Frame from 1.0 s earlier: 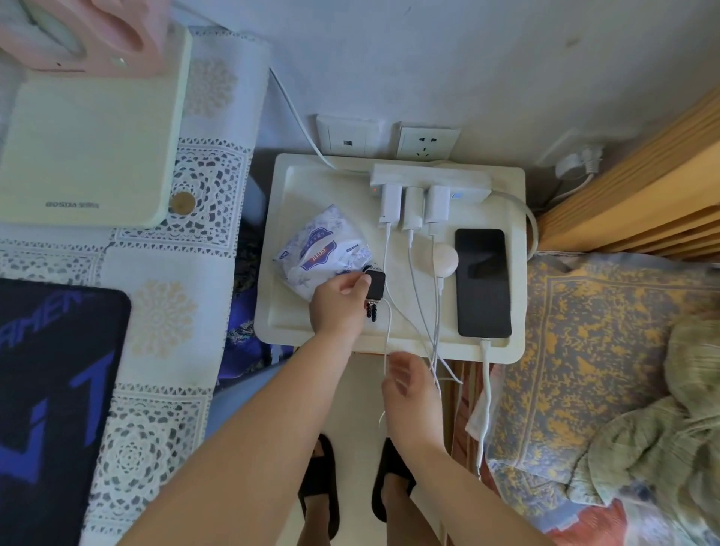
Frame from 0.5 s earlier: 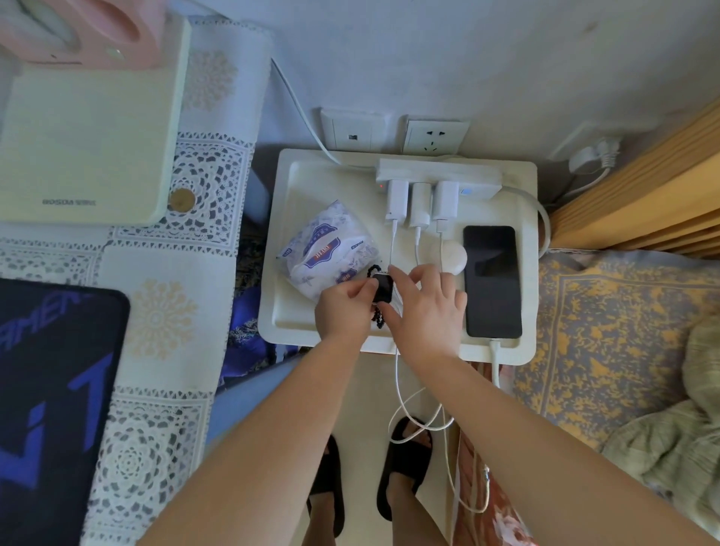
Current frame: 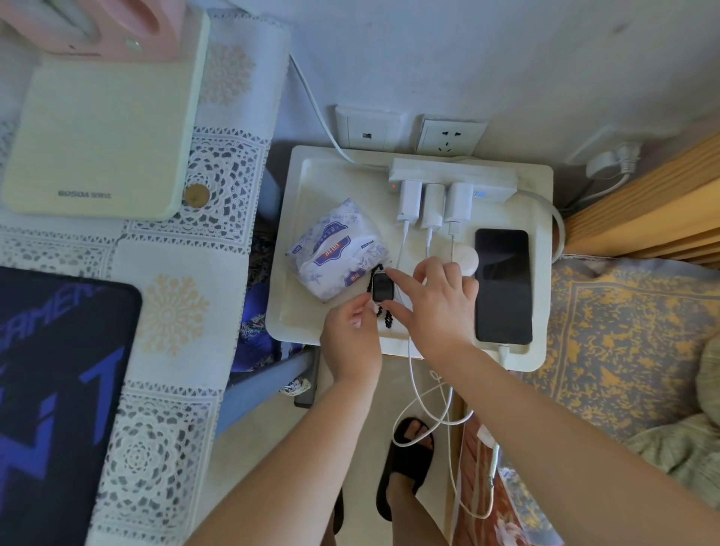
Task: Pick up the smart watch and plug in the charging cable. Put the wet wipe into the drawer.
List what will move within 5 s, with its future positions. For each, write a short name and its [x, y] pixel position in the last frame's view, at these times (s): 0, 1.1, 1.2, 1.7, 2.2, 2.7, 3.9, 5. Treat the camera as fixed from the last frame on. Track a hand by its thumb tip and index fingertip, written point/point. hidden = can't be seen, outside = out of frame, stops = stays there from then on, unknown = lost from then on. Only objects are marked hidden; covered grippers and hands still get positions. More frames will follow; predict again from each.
white and purple wet wipe pack: [336, 249] [334, 246] [336, 246] [371, 229] [392, 315] [395, 469] [441, 461] [336, 410]
white plastic drawer with orange handle: hidden hidden hidden [394, 356] [394, 356] [394, 356] [392, 359] [391, 432]
left hand: [365, 302]/[369, 291] [342, 260]/[286, 253] [341, 270]/[285, 254] [348, 256]/[318, 226] [354, 314]/[327, 262] [354, 433]/[345, 402] [384, 365]/[374, 359] [362, 457]/[369, 449]
right hand: [391, 304]/[399, 274] [402, 284]/[402, 270] [402, 291]/[398, 275] [423, 241]/[451, 215] [444, 319]/[449, 288] [433, 476]/[433, 451] [487, 469]/[476, 450] [375, 396]/[384, 380]

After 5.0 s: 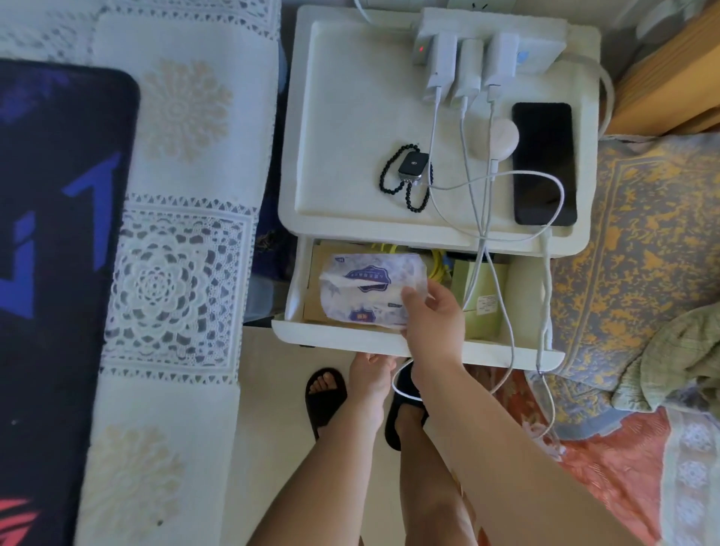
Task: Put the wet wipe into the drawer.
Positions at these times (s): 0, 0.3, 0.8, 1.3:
white and purple wet wipe pack: [372, 288] [357, 277] [364, 257] [364, 257]
white plastic drawer with orange handle: [416, 338] [415, 339] [418, 326] [418, 270]
left hand: [387, 365]/[393, 357] [384, 362]/[388, 360] [392, 346]/[393, 339] [399, 278]/[399, 283]
right hand: [408, 286]/[414, 274] [396, 278]/[403, 268] [404, 285]/[415, 261] [455, 325]/[461, 295]

